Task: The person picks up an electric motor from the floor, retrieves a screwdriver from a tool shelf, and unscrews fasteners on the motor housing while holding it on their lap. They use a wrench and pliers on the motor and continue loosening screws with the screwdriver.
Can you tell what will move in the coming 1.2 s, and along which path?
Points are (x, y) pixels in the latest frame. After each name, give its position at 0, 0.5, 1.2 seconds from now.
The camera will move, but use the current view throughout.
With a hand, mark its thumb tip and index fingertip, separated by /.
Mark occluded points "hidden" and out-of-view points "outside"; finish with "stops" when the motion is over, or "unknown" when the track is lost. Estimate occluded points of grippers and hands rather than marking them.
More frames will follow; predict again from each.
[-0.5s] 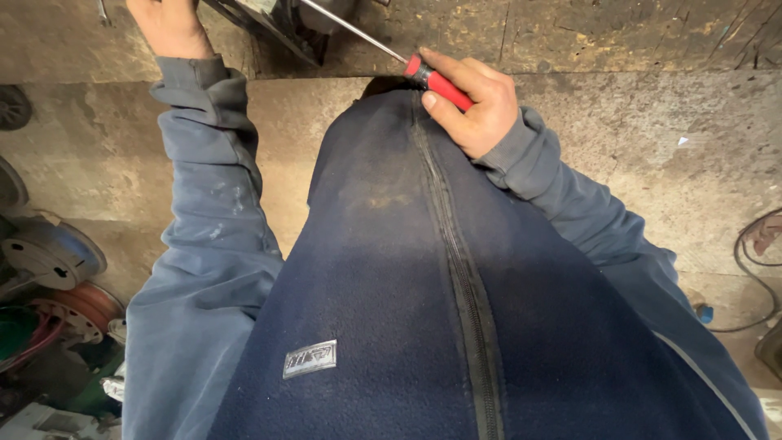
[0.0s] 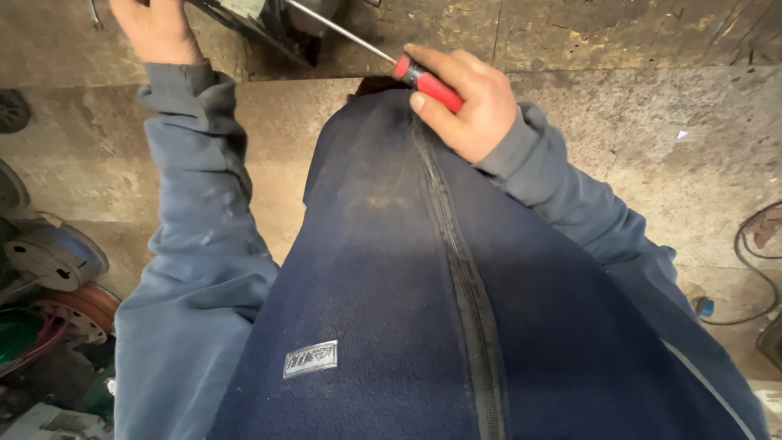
red-handled screwdriver: (398, 65) (398, 71) (386, 109)
right hand: (421, 98)/(419, 48) (410, 76)/(412, 92) (389, 130)/(398, 109)

